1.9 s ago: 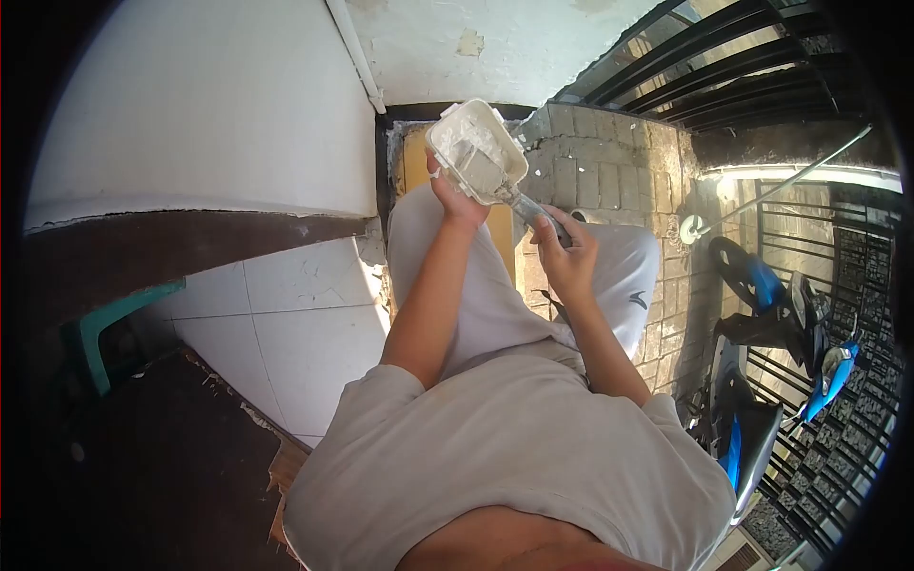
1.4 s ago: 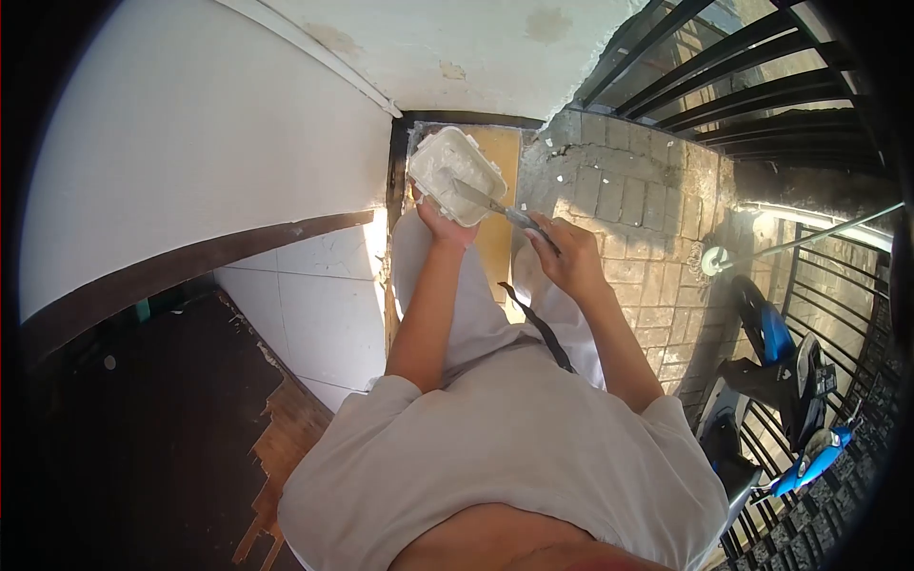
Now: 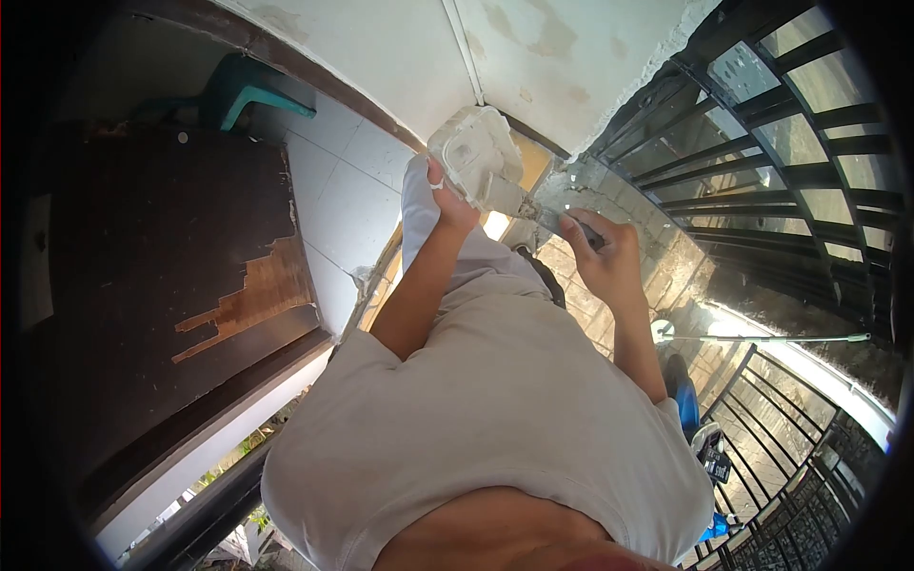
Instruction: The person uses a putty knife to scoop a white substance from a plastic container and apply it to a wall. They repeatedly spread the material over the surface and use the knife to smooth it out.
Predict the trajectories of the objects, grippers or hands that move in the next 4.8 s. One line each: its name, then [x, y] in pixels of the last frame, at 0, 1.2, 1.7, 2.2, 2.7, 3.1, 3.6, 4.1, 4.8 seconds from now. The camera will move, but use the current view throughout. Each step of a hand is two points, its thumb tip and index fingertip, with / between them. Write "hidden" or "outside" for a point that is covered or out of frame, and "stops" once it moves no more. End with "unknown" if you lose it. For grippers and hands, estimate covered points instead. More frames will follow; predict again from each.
gray-handled putty knife: [540, 214] [582, 76] [581, 73] [585, 71] [591, 67] [577, 47] [567, 56] [575, 33] [559, 31]
left hand: [424, 156]/[463, 123] [449, 139]/[481, 138] [449, 136]/[481, 136] [446, 139]/[478, 138] [441, 140]/[476, 136] [448, 138]/[479, 136] [441, 139]/[474, 136] [439, 141]/[471, 139] [435, 148]/[466, 144]
right hand: [566, 221]/[569, 219] [596, 91]/[596, 75] [598, 91]/[599, 75] [594, 90]/[598, 77] [602, 87]/[605, 73] [589, 58]/[593, 45] [567, 50]/[581, 52] [572, 33]/[587, 30] [556, 30]/[570, 26]

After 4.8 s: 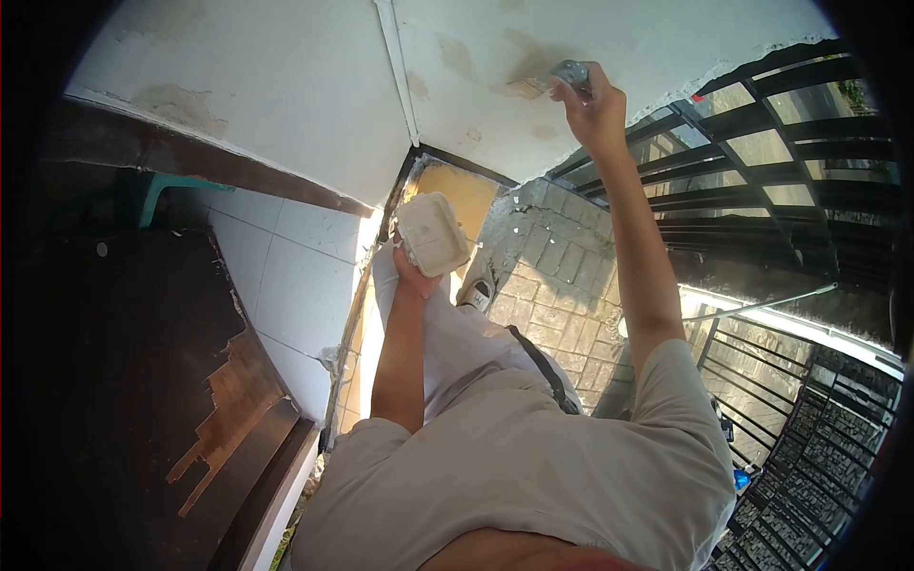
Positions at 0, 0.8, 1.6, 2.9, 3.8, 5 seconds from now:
white plastic putty container: [431, 234] [436, 235] [431, 259] hidden hidden [575, 258]
gray-handled putty knife: [554, 79] [589, 57] [576, 311] [611, 286] [623, 295] [657, 334]
left hand: [399, 226]/[433, 214] [403, 225]/[436, 213] [398, 253]/[437, 238] [541, 263]/[584, 247] [537, 261]/[582, 245] [541, 248]/[579, 236]
right hand: [551, 78]/[565, 72] [596, 57]/[611, 54] [577, 325]/[588, 318] [630, 302]/[630, 290] [629, 324]/[636, 311] [669, 365]/[669, 344]

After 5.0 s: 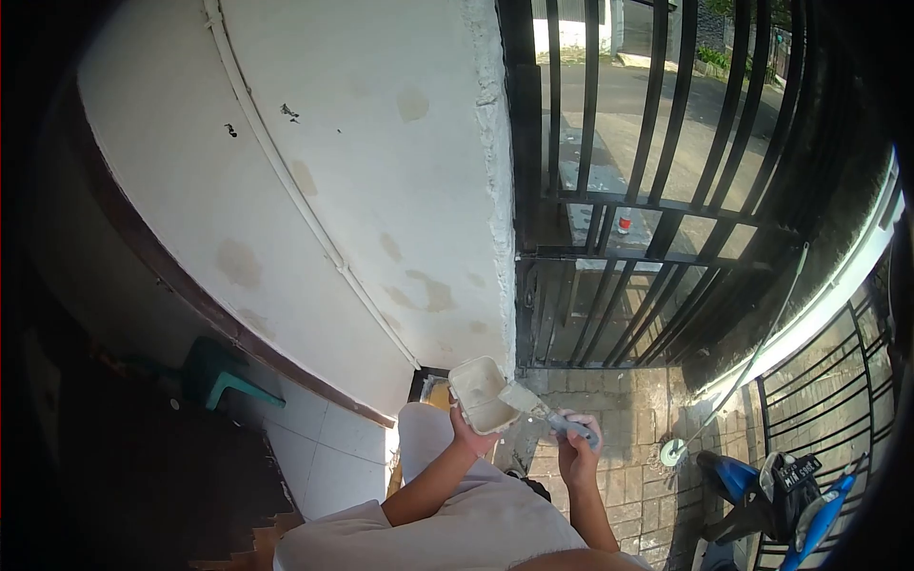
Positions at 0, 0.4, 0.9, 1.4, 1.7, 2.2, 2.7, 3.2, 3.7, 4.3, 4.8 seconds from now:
white plastic putty container: [484, 394] [474, 395] [475, 396] [512, 400] [512, 394] [455, 386] [447, 385] [480, 376] [504, 373] [647, 450] [642, 520]
gray-handled putty knife: [547, 415] [537, 419] [540, 425] [561, 433] [566, 433] [501, 391] [493, 407] [508, 424] [561, 428] [628, 542] outside
left hand: [451, 392]/[486, 380] [440, 395]/[473, 378] [435, 399]/[475, 375] [478, 390]/[517, 380] [476, 386]/[516, 378] [414, 382]/[449, 361] [406, 382]/[438, 357] [444, 361]/[484, 350] [471, 359]/[509, 351] [631, 432]/[666, 441] [642, 499]/[664, 517]
right hand: [572, 434]/[571, 420] [567, 443]/[565, 424] [578, 453]/[574, 432] [586, 463]/[586, 448] [597, 466]/[600, 449] [529, 410]/[531, 395] [511, 430]/[499, 410] [541, 461]/[513, 440] [574, 456]/[581, 438] [626, 567]/[630, 560] outside

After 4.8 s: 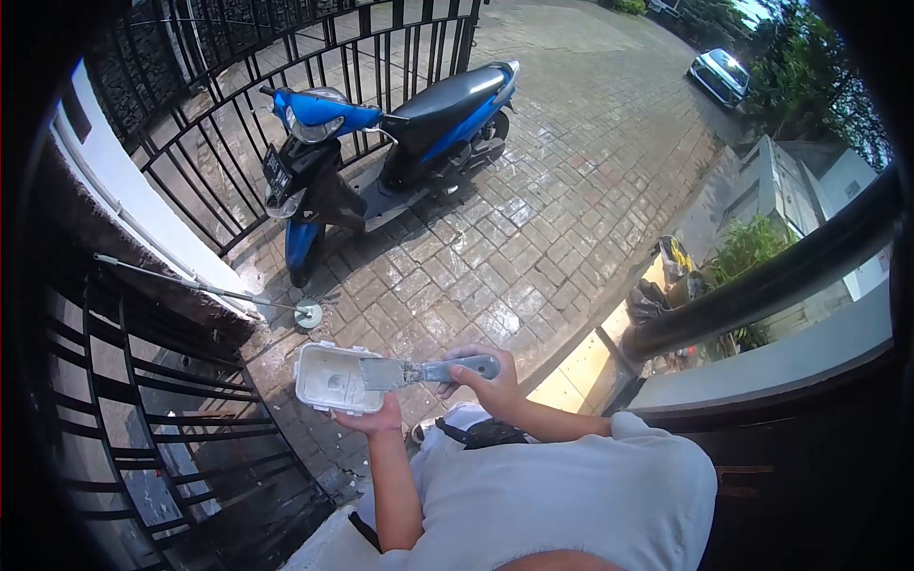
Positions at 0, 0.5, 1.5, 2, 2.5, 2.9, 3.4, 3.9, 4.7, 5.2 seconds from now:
white plastic putty container: [340, 378] [308, 458] outside outside outside outside outside outside outside outside
gray-handled putty knife: [420, 373] [345, 433] [340, 555] [346, 567] [348, 568] outside outside outside outside outside
left hand: [321, 400]/[326, 356] [302, 484]/[291, 447] outside outside outside outside outside outside outside outside
right hand: [453, 367]/[442, 356] [370, 431]/[356, 422] [327, 543]/[328, 540] [329, 560]/[332, 552] [320, 557]/[328, 552] outside [335, 570]/[343, 565] outside outside outside

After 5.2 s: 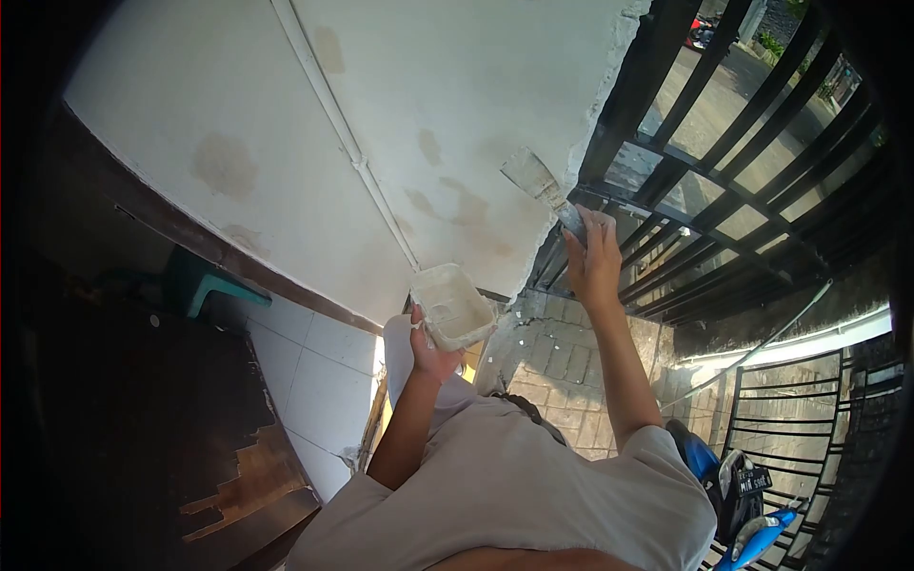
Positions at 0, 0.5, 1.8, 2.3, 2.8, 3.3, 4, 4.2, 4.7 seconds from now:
white plastic putty container: [453, 305] [452, 319] [470, 328] [471, 333] [470, 332] [469, 332] [477, 334] [473, 334] [467, 334]
gray-handled putty knife: [558, 203] [592, 187] [576, 165] [585, 169] [580, 166] [565, 161] [610, 195] [574, 185] [594, 201]
left hand: [413, 303]/[450, 286] [414, 317]/[447, 300] [432, 323]/[465, 307] [433, 327]/[468, 312] unknown
right hand: [570, 232]/[581, 206] [607, 214]/[613, 188] [595, 197]/[598, 167] [604, 201]/[607, 173] [599, 190]/[604, 168] [581, 185]/[587, 165] [615, 214]/[625, 196] [589, 210]/[598, 189] [603, 224]/[614, 206]

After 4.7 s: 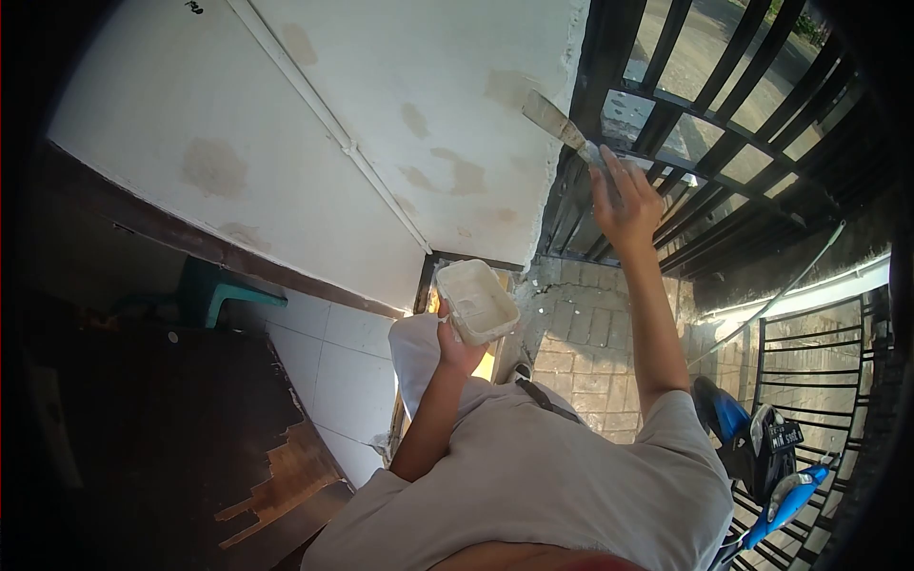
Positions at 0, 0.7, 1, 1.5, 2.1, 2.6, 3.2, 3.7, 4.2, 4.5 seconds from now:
white plastic putty container: [476, 301] [484, 301] [485, 301] [486, 300] [478, 304] [480, 308] [491, 310] [496, 310] stops
gray-handled putty knife: [583, 146] [538, 128] [610, 156] [628, 152] [612, 140] [602, 127] [568, 124] [544, 113] [559, 122] [589, 103]
right hand: [596, 168]/[604, 148] [560, 147]/[563, 127] [619, 176]/[628, 156] [634, 174]/[643, 154] [622, 162]/[630, 142] [622, 144]/[633, 134] [584, 146]/[599, 133] [565, 136]/[577, 118] [582, 146]/[591, 128] [612, 122]/[623, 110]

